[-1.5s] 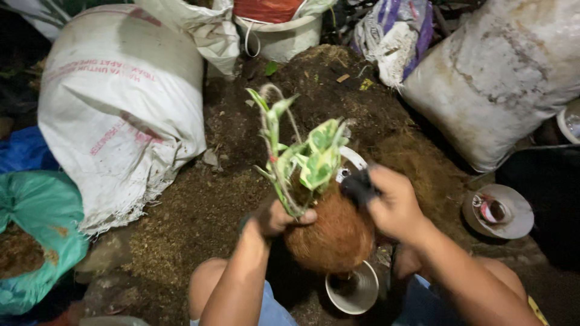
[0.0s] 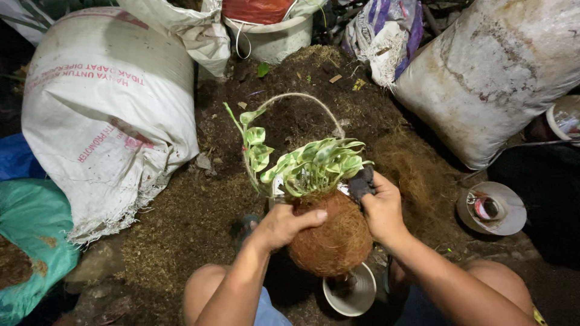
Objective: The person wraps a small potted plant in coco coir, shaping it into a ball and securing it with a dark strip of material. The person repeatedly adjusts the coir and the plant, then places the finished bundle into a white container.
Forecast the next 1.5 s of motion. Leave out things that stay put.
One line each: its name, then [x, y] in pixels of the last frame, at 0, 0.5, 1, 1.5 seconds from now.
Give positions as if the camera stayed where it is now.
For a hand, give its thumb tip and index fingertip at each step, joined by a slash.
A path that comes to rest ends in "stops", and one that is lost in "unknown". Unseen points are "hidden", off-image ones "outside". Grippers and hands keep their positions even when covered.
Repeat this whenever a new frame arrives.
coco coir ball with variegated plant and twine loop: [329, 228] [322, 208] [331, 228] [314, 214]
dark piece of cloth: [361, 183] [361, 181] [361, 180] [349, 268]
left hand: [322, 217]/[320, 206] [290, 194]/[304, 184] [307, 210]/[322, 190] [282, 200]/[301, 184]
right hand: [354, 184]/[348, 175] [331, 231]/[322, 212] [365, 189]/[355, 182] [356, 275]/[344, 262]

